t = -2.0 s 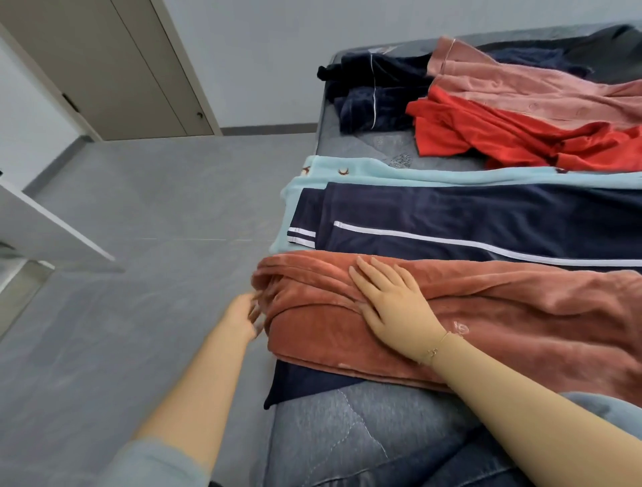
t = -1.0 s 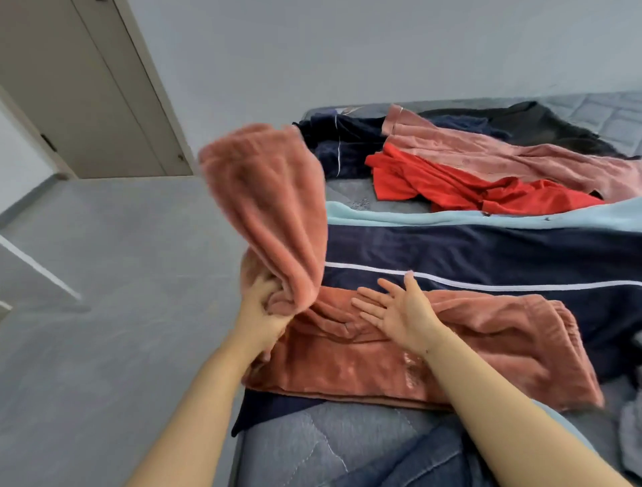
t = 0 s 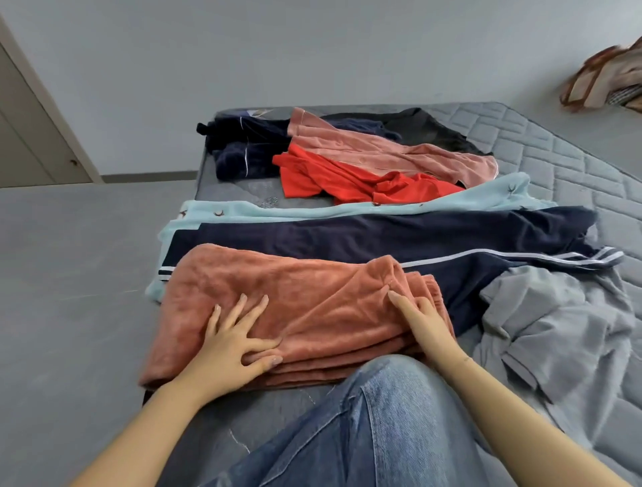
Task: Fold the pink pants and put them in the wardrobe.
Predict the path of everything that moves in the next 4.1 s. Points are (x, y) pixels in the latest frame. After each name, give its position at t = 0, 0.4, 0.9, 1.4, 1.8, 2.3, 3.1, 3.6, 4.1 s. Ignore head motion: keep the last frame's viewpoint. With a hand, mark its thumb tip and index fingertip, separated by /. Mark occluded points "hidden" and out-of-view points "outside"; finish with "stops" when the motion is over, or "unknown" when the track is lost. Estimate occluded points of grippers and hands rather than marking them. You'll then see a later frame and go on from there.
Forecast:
pink fleece pants: (299, 316) (305, 315) (299, 319) (307, 320) (306, 316) (230, 324) (218, 328) (222, 330) (122, 342)
left hand: (279, 360)/(285, 342) (297, 326)/(300, 305) (291, 343)/(298, 312) (298, 353)/(291, 295) (299, 325)/(302, 307) (154, 276)/(197, 298) (171, 321)/(195, 322) (171, 320)/(145, 347) (83, 332)/(81, 305)
right hand: (388, 292)/(398, 310) (425, 277)/(418, 294) (376, 305)/(383, 317) (417, 319)/(440, 318) (413, 265)/(393, 268) (213, 302)/(222, 284) (212, 307)/(217, 267) (214, 302)/(215, 273) (187, 308)/(206, 268)

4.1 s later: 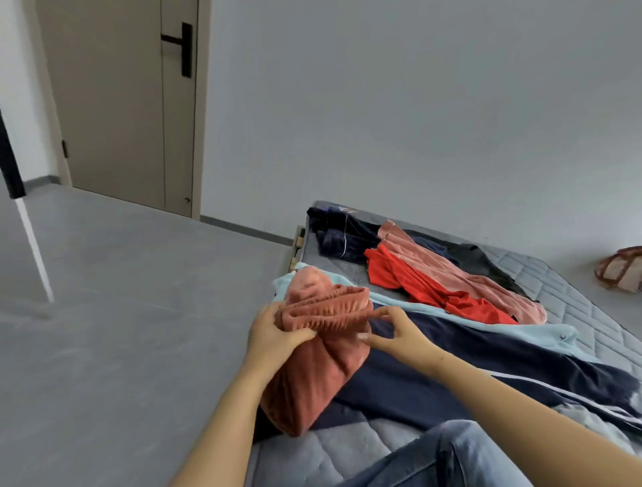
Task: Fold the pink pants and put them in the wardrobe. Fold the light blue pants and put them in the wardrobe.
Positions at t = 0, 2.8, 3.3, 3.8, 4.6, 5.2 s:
pink fleece pants: (316, 346) outside outside outside outside hidden
right hand: (359, 338)/(368, 317) outside outside outside outside outside

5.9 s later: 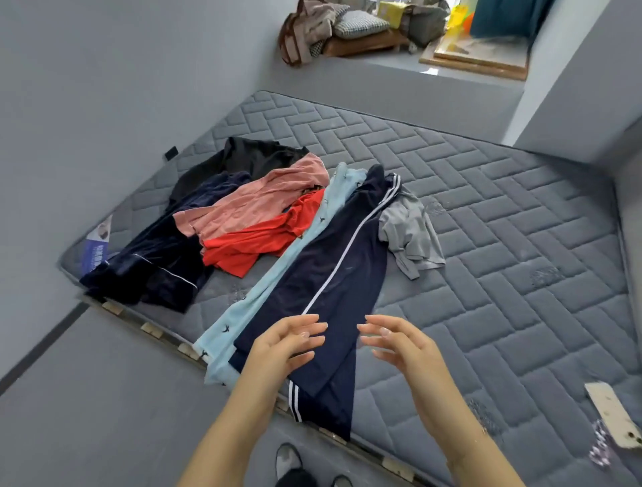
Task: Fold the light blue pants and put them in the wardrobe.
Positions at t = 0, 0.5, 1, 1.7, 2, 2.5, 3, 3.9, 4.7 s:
light blue patterned pants: (281, 266) (281, 266) (281, 266) (281, 266) (281, 266) (326, 250) (308, 230) (379, 225) (385, 234)
left hand: (306, 336)/(319, 320) (311, 245)/(318, 237) (326, 212)/(327, 204) (344, 199)/(334, 195) (342, 204)/(335, 196) (339, 203)/(334, 196) (330, 195)/(328, 193) (484, 221)/(484, 210) (426, 212)/(431, 220)
right hand: (382, 334)/(363, 323) (357, 255)/(350, 246) (356, 210)/(356, 201) (361, 217)/(362, 202) (361, 217)/(362, 204) (361, 216)/(361, 204) (365, 214)/(363, 207) (508, 235)/(497, 233) (516, 253)/(508, 255)

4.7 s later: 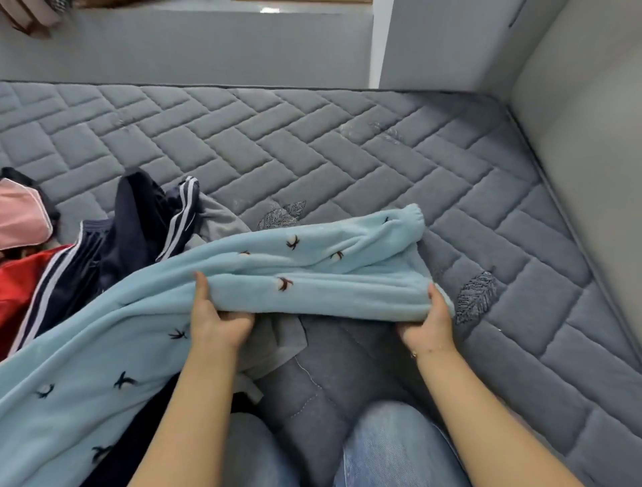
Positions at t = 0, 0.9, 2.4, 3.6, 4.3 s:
light blue patterned pants: (206, 291) (206, 301) (203, 303) (199, 348) (193, 375)
left hand: (210, 259)/(237, 268) (244, 340)/(257, 333) (46, 332)/(69, 330) outside (217, 322)/(217, 304)
right hand: (421, 278)/(409, 279) (460, 328)/(448, 323) (194, 358)/(183, 331) (141, 456)/(136, 456) (294, 332)/(281, 332)

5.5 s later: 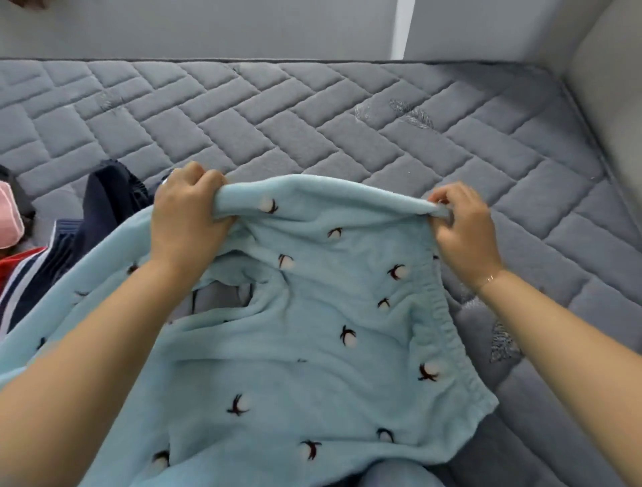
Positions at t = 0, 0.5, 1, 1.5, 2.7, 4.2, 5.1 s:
light blue patterned pants: (241, 336) (176, 429) (171, 444) (165, 442) (102, 454) (55, 465) (74, 468)
left hand: (232, 207)/(219, 192) (283, 457)/(277, 451) (243, 416)/(257, 416) outside outside outside outside
right hand: (438, 213)/(430, 206) (502, 439)/(488, 438) (458, 420)/(438, 415) (95, 444)/(115, 388) (55, 470)/(19, 479) outside outside

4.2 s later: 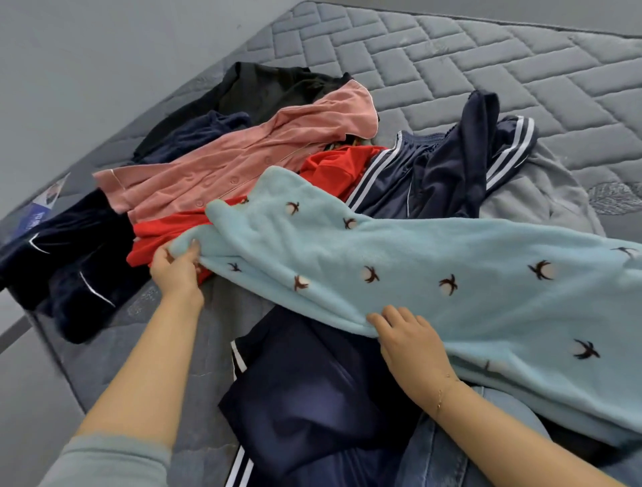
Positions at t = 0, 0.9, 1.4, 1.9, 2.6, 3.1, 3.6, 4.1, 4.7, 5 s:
light blue patterned pants: (451, 291) (457, 301) (458, 299) (514, 322) (558, 333) (573, 342) (585, 333) (580, 343) (511, 317) (462, 308)
left hand: (198, 243)/(188, 243) (227, 273)/(236, 262) (240, 288)/(217, 283) (456, 351)/(458, 310) (585, 306)/(599, 293) outside (631, 232)/(620, 239) outside (510, 260)/(551, 279) (590, 333)/(476, 270)
right hand: (397, 363)/(378, 335) (375, 339)/(363, 333) (372, 339)/(361, 328) (546, 393)/(521, 386) outside outside outside outside outside/(572, 294) outside/(625, 315)

